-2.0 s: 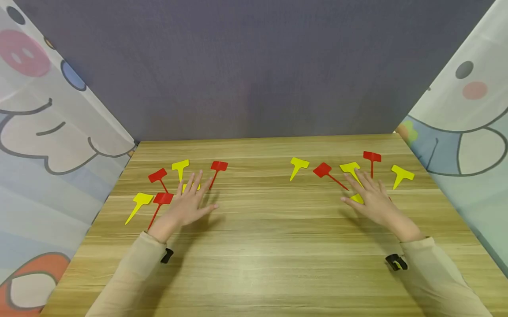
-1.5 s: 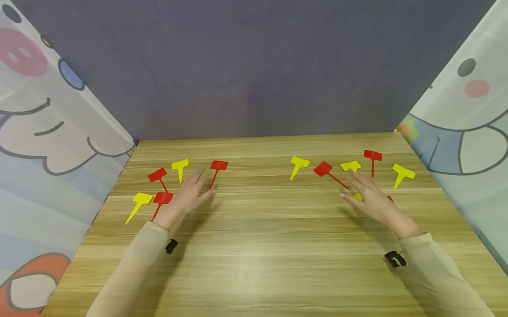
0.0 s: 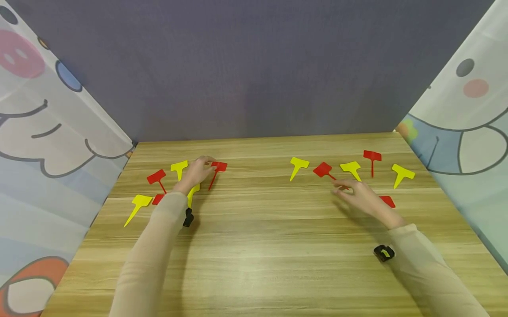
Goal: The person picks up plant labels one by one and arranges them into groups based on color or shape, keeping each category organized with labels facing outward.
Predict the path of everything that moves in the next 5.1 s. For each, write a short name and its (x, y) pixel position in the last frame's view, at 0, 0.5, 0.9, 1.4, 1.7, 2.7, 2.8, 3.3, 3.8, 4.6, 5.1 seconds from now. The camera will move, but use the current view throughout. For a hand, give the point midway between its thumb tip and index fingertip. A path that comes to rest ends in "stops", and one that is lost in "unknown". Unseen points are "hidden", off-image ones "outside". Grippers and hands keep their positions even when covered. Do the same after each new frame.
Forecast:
red T-shaped plant label: (218, 169) (218, 169) (218, 169) (218, 169) (218, 169) (228, 172) (229, 173) (233, 180) (235, 181) stops
left hand: (213, 165) (214, 164) (213, 164) (214, 166) (213, 167) (221, 166) (223, 168) (228, 174) (230, 175) (232, 179) (232, 180)
right hand: (337, 189) (336, 190) (335, 190) (335, 189) (335, 190) (331, 187) (330, 187) (327, 184) (326, 184) stops

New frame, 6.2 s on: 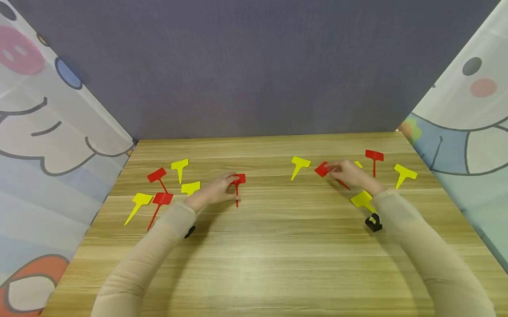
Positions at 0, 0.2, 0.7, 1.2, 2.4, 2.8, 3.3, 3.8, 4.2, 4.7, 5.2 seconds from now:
red T-shaped plant label: (325, 171) (325, 171) (326, 171) (325, 169) (325, 169) (327, 171) (320, 172) (300, 173) (285, 176) (274, 178) (263, 180)
right hand: (330, 171) (329, 169) (325, 166) (323, 168) (323, 168) (326, 165) (324, 162) (306, 165) (291, 168) (278, 171) (267, 174)

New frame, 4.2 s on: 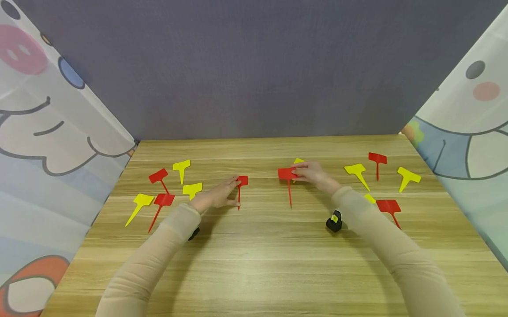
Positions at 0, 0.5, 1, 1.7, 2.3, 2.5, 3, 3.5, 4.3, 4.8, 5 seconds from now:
red T-shaped plant label: (288, 178) (276, 180) (266, 182) (261, 183) stops
right hand: (294, 170) (280, 173) (269, 176) (260, 177) (260, 177) (260, 178) (260, 179) (263, 177) (288, 181) (316, 180) (328, 180)

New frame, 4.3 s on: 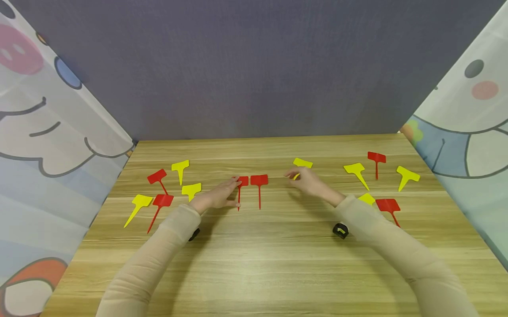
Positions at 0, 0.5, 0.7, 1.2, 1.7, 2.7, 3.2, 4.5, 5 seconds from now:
right hand: (288, 181) (316, 180) (327, 180) (355, 181) (378, 185) (392, 195) (394, 199) (391, 204) (391, 204)

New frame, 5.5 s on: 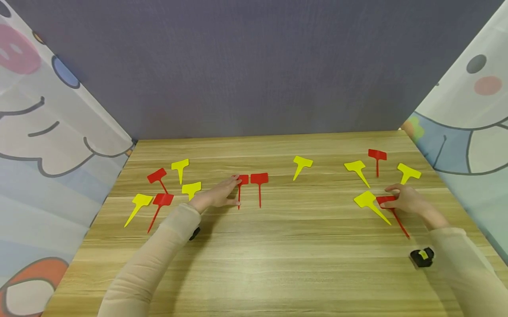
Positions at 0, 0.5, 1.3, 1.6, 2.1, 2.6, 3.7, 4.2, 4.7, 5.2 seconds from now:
red T-shaped plant label: (391, 205) (391, 205) (393, 206) (391, 200) (363, 192) (341, 186) (303, 179) (289, 180) (282, 180) (279, 181)
right hand: (388, 201) (389, 202) (398, 198) (397, 193) (369, 182) (345, 177) (306, 172) (292, 173) (285, 172) (282, 174)

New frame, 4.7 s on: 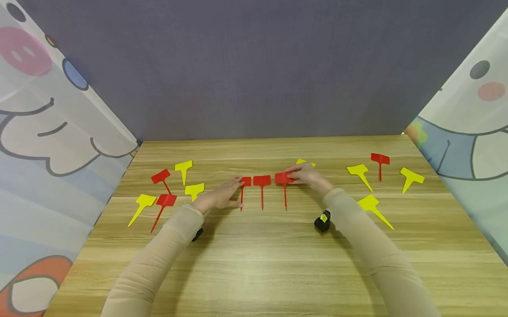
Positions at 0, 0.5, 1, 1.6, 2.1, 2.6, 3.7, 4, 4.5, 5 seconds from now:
right hand: (288, 175) (284, 177) (283, 177) (284, 178) (281, 178) (281, 174) (316, 168) (328, 165) (348, 161) (364, 156)

